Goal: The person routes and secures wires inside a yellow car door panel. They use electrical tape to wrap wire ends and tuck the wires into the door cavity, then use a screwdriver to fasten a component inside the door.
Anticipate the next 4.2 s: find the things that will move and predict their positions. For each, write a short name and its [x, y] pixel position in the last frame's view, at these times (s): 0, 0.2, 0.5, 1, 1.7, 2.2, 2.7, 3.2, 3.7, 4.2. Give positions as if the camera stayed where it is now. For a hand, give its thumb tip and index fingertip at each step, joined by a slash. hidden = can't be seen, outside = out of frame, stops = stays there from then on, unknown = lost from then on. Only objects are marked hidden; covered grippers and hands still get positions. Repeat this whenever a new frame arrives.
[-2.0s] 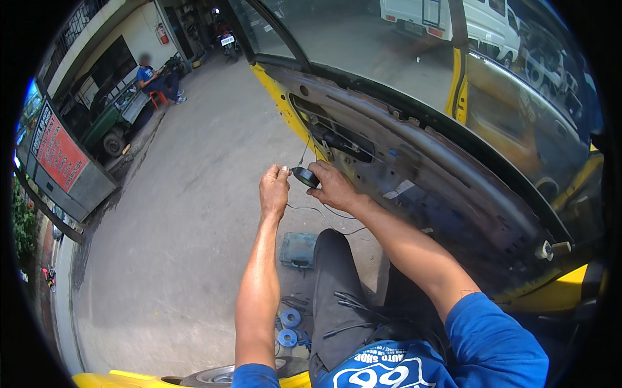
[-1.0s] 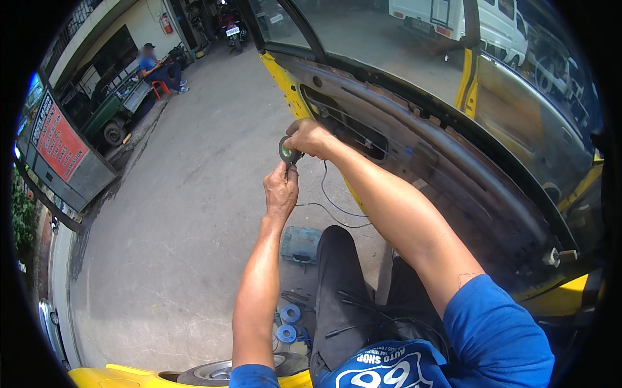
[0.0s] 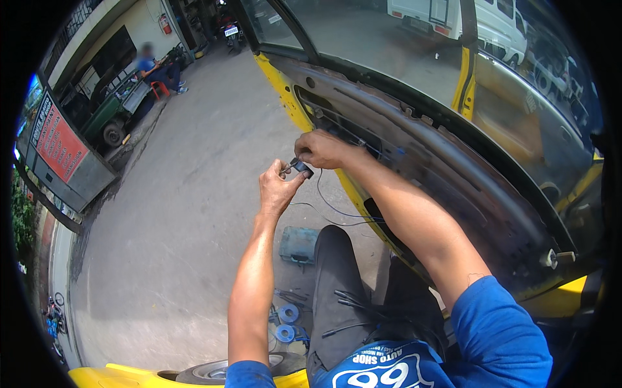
black electrical tape roll: [301, 169] [293, 154] [290, 145] [288, 147] [304, 163] [300, 152] [294, 143] [294, 149] [305, 160] [301, 149]
left hand: [304, 173]/[287, 174] [303, 167]/[284, 155] [305, 158]/[293, 148] [296, 152]/[297, 144] [305, 174]/[294, 149] [307, 163]/[291, 140] [294, 138]/[306, 148] [284, 148]/[290, 134] [312, 166]/[301, 151] [313, 166]/[305, 157]
right hand: [304, 156]/[302, 156] [306, 155]/[305, 154] [306, 153]/[305, 152] [306, 151]/[308, 150] [305, 151]/[304, 148] [308, 150]/[308, 147] [311, 148]/[309, 146] [308, 142]/[306, 138] [305, 145]/[305, 143] [310, 150]/[310, 148]

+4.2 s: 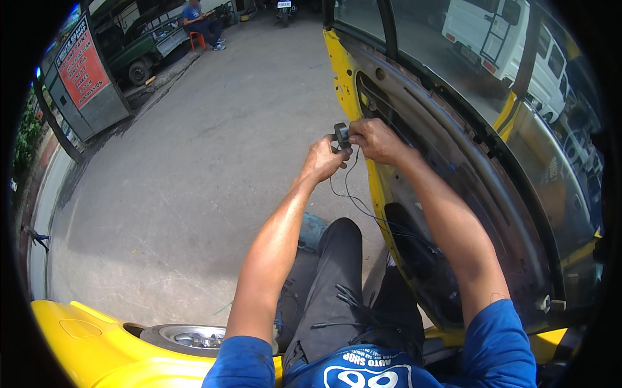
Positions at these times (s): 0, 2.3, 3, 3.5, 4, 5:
black electrical tape roll: [341, 135] [345, 142] [341, 146] [349, 174] [353, 174] hidden
left hand: [350, 155]/[342, 144] [347, 158]/[332, 136] [345, 155]/[339, 131] [351, 169]/[346, 161] [345, 151]/[343, 152] [336, 155]/[327, 156]
right hand: [353, 138]/[354, 136] [351, 147]/[353, 144] [350, 145]/[349, 142] [364, 160]/[363, 144] [346, 154]/[339, 163] [444, 386]/[443, 387]

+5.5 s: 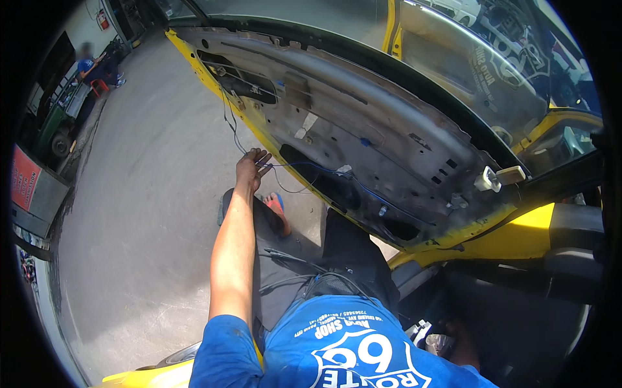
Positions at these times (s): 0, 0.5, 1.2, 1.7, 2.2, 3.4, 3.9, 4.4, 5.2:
blue and black wires: [272, 166] [231, 182] [243, 153] [223, 130] [223, 154] [253, 124] [262, 121] [259, 115] [266, 119]
left hand: [253, 145]/[259, 148] [193, 150]/[202, 157] [197, 123]/[200, 121] [172, 113]/[181, 109] [189, 129]/[198, 128] [246, 116]/[257, 115] [253, 114]/[264, 117] [250, 120]/[260, 120] [262, 128]/[258, 122]
right hand: [440, 324]/[443, 325] [375, 254]/[370, 235] [284, 177]/[291, 180] [270, 145]/[274, 147] [239, 138]/[248, 143] [257, 121]/[251, 116] [266, 123]/[262, 115] [265, 115]/[264, 110] [267, 122]/[272, 121]

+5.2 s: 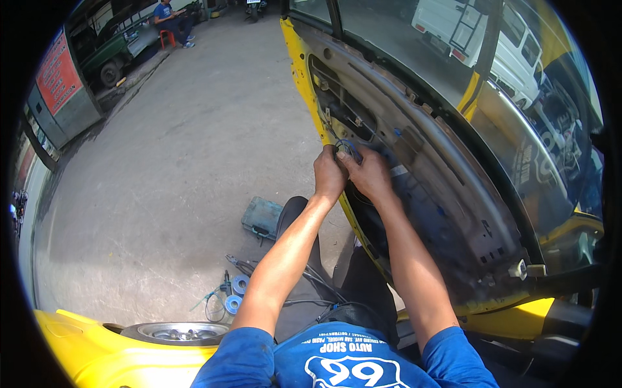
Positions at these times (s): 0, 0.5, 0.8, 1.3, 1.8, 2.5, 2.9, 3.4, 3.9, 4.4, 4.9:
blue and black wires: [346, 148] [344, 147] [350, 142] [351, 138] [341, 133] [347, 131] [350, 132] [347, 129] [348, 131] [354, 142] [355, 138]
left hand: [338, 155]/[336, 148] [335, 142]/[343, 141] [342, 128]/[342, 128] [335, 119]/[339, 120] [331, 124]/[336, 123] [337, 118]/[343, 126] [342, 126]/[351, 126] [340, 124]/[347, 124] [328, 133]/[319, 124] [345, 140]/[354, 131] [346, 129]/[354, 124]
right hand: [350, 153]/[352, 153] [354, 147]/[355, 148] [349, 155]/[347, 151] [356, 161]/[359, 160] [347, 139]/[348, 138] [352, 138]/[352, 137] [353, 137]/[354, 136] [352, 137]/[355, 138] [360, 140]/[360, 140] [357, 141]/[360, 144] [359, 148]/[362, 131]

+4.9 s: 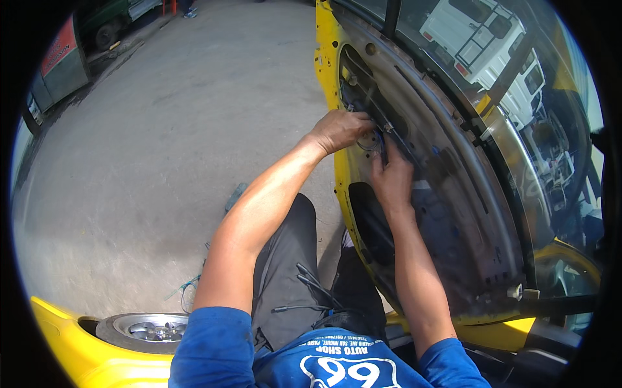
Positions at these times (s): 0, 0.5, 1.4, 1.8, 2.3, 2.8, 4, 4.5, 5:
blue and black wires: [374, 142] [352, 149] [359, 143] [369, 140] [378, 140] [376, 141] [385, 156] [376, 135] [373, 133]
left hand: [364, 130]/[372, 126] [342, 138]/[347, 135] [357, 130]/[359, 128] [359, 127]/[363, 123] [369, 124]/[372, 118] [365, 124]/[370, 117] [365, 134]/[371, 132] [370, 134]/[373, 130] [343, 110]/[353, 118]
right hand: [379, 153]/[385, 136] [389, 273]/[386, 264] [345, 295]/[342, 289] [346, 296]/[343, 290] [345, 296]/[343, 290] [345, 296]/[343, 290] [378, 196]/[382, 178] [372, 142]/[373, 141] [379, 143]/[380, 140]

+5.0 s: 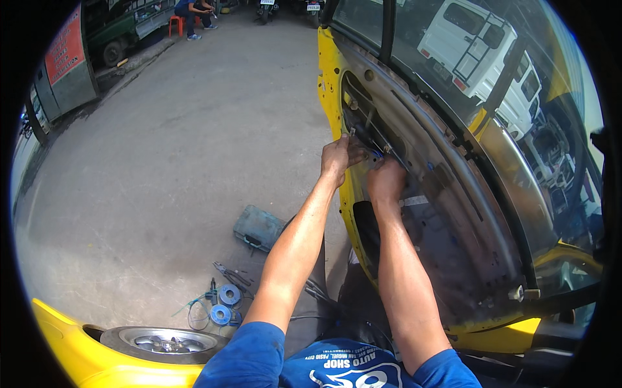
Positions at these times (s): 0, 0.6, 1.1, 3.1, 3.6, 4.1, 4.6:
blue and black wires: [374, 154] [375, 154] [374, 155] [358, 143] [367, 149] [375, 161] [377, 162]
left hand: [346, 133]/[355, 140] [355, 136]/[356, 139] [357, 142]/[353, 134] [345, 125]/[341, 125] [360, 139]/[360, 133] [357, 165]/[363, 163] [371, 155]/[370, 163]

